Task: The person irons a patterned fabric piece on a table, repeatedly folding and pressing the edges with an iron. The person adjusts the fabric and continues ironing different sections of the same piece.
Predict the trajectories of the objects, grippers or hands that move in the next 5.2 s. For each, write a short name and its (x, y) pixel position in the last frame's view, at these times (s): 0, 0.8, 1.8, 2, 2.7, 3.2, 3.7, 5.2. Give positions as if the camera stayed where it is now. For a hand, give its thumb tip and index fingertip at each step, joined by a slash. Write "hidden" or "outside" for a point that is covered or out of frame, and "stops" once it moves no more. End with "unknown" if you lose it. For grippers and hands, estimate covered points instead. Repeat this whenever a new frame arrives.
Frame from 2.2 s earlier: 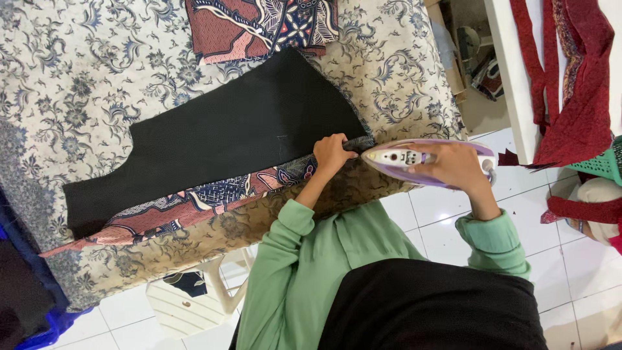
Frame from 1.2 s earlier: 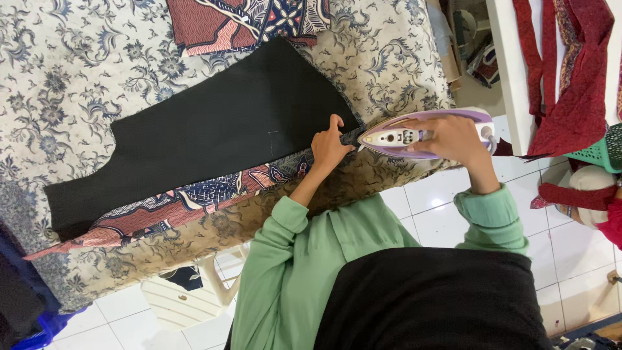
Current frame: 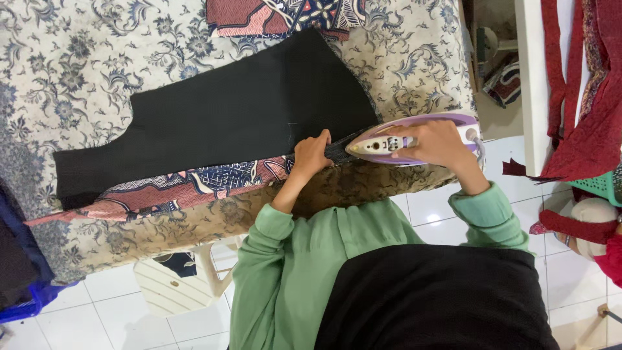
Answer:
purple and white iron: (413, 141) (396, 150) (356, 164) (350, 164) (333, 169) (321, 173) (308, 174) (253, 183)
left hand: (333, 163)/(327, 142) (311, 172)/(304, 157) (285, 178)/(279, 169) (285, 180)/(277, 171) (259, 186)/(252, 179) (248, 191)/(242, 179) (219, 199)/(212, 187) (218, 208)/(211, 196)
right hand: (394, 160)/(389, 135) (375, 168)/(371, 144) (336, 184)/(333, 158) (330, 186)/(326, 161) (312, 190)/(307, 167) (301, 193)/(295, 169) (290, 194)/(283, 171) (238, 204)/(236, 180)

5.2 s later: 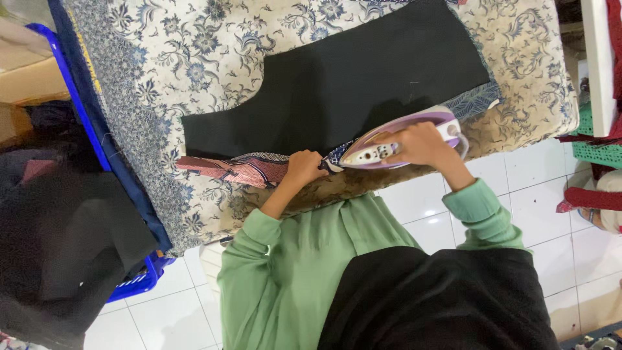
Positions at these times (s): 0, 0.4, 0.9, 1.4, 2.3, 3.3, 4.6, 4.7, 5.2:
purple and white iron: (400, 142) (380, 154) (362, 169) (342, 178) (307, 185) (552, 61) outside stops
black-backed batik fabric panel: (338, 102) (337, 102) (340, 101) (342, 100) (346, 96) (331, 98) (447, 99) (456, 65) outside
left hand: (325, 176)/(316, 164) (288, 188)/(282, 176) (286, 185)/(282, 175) (247, 195)/(243, 183) (243, 193)/(245, 177) (241, 174)/(214, 177) (463, 110)/(458, 97) (457, 56)/(444, 50) outside
right hand: (382, 163)/(376, 140) (362, 177)/(356, 154) (342, 192)/(338, 169) (321, 198)/(317, 174) (285, 209)/(280, 184) (601, 73)/(586, 62) (571, 89)/(579, 70) outside outside

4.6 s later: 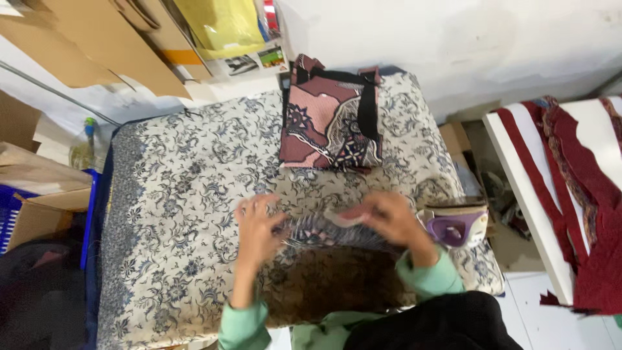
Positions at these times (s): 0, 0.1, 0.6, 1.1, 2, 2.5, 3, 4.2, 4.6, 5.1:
black-backed batik fabric panel: (326, 231) (335, 208) (340, 62) (318, 111) stops
black-backed batik fabric panel: hidden hidden hidden hidden outside (234, 248) (320, 229) (333, 310) (269, 248) (218, 240)
crumpled black and batik fabric piece: hidden hidden hidden hidden hidden (134, 245) (161, 240) (125, 223) stops
left hand: (288, 228)/(281, 218) (278, 193)/(272, 190) (275, 110)/(288, 97) (180, 246)/(175, 238) (115, 292)/(105, 283) (219, 247)/(207, 213) (157, 200)/(144, 193) (232, 279)/(221, 238) (182, 242)/(194, 227) (115, 194)/(118, 180)
right hand: (360, 215)/(363, 204) (367, 164)/(379, 158) (396, 110)/(391, 98) (334, 211)/(334, 198) (178, 252)/(172, 241) (265, 230)/(268, 211) (382, 218)/(385, 204) (311, 275)/(300, 253) (313, 262)/(305, 242) (321, 254)/(321, 246)

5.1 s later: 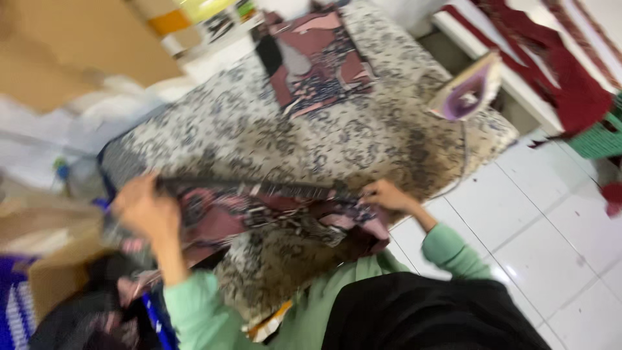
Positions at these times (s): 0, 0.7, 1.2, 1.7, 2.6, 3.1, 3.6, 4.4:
black-backed batik fabric panel: (267, 209) (298, 159) (314, 167) (308, 169) (304, 178) (307, 174) (310, 184) (341, 165)
left hand: (158, 194)/(155, 180) (225, 250)/(218, 222) (457, 242)/(460, 212) (292, 254)/(284, 227) (248, 280)/(256, 254) (245, 282)/(253, 263) (261, 278)/(259, 272) (400, 182)/(390, 165)
right hand: (360, 201)/(357, 195) (410, 152)/(395, 141) (468, 265)/(471, 255) (415, 163)/(398, 150) (428, 168)/(415, 151) (435, 170)/(433, 154) (418, 189)/(412, 179) (467, 158)/(475, 155)

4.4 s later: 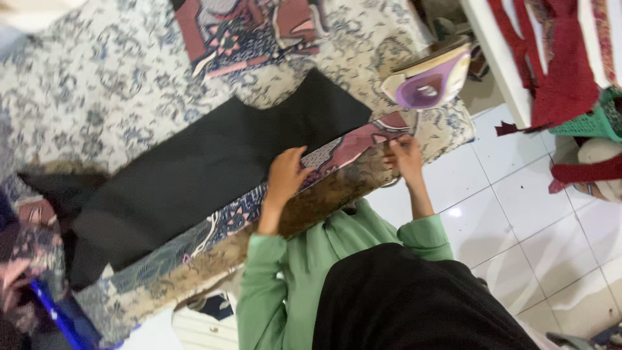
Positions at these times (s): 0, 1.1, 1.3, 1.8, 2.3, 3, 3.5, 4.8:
purple and white iron: (430, 80) (418, 111) (443, 137) (459, 177) (445, 164) (439, 153) (435, 159) (397, 163)
black-backed batik fabric panel: (219, 180) (269, 157) (276, 160) (247, 167) (250, 175) (252, 170) (248, 173) (236, 176)
left hand: (309, 171)/(299, 148) (348, 161)/(339, 151) (350, 159)/(341, 150) (339, 165)/(334, 150) (342, 166)/(334, 156) (363, 154)/(357, 146) (365, 157)/(357, 147) (315, 192)/(308, 178)
right hand: (388, 138)/(399, 133) (406, 137)/(422, 120) (429, 159)/(448, 142) (428, 188)/(441, 158) (416, 184)/(411, 157) (414, 171)/(411, 147) (414, 182)/(406, 157) (375, 185)/(367, 161)

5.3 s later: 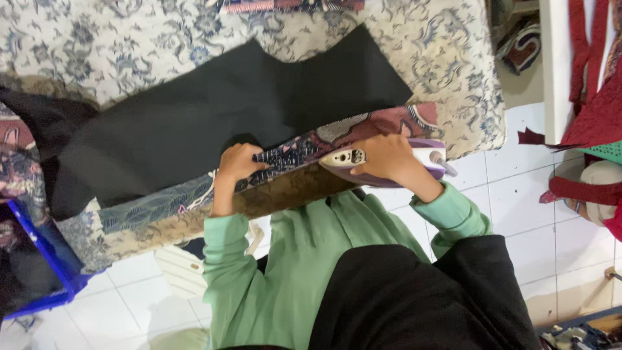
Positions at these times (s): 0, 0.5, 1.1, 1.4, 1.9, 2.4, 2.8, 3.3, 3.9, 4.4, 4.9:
purple and white iron: (384, 161) (359, 172) (304, 190) (288, 196) (256, 204) (215, 211) (188, 216) (151, 226) (297, 202) (483, 95) (460, 84)
black-backed batik fabric panel: (243, 126) (244, 121) (233, 121) (220, 128) (219, 124) (204, 132) (199, 129) (210, 135) (210, 135) (217, 135) (220, 129)
left hand: (267, 166)/(262, 158) (272, 165)/(268, 156) (222, 185)/(216, 171) (184, 212)/(183, 196) (167, 198)/(166, 185) (124, 208)/(122, 196) (111, 206)/(105, 197) (67, 210)/(68, 208) (142, 196)/(146, 192) (332, 156)/(325, 136) (356, 153)/(348, 140)
right hand: (354, 173)/(354, 150) (327, 183)/(331, 160) (274, 201)/(279, 176) (255, 207)/(262, 180) (220, 215)/(231, 184) (177, 222)/(195, 203) (145, 225)/(166, 205) (107, 240)/(129, 217) (272, 212)/(281, 182) (487, 109)/(526, 86) (451, 118)/(495, 104)

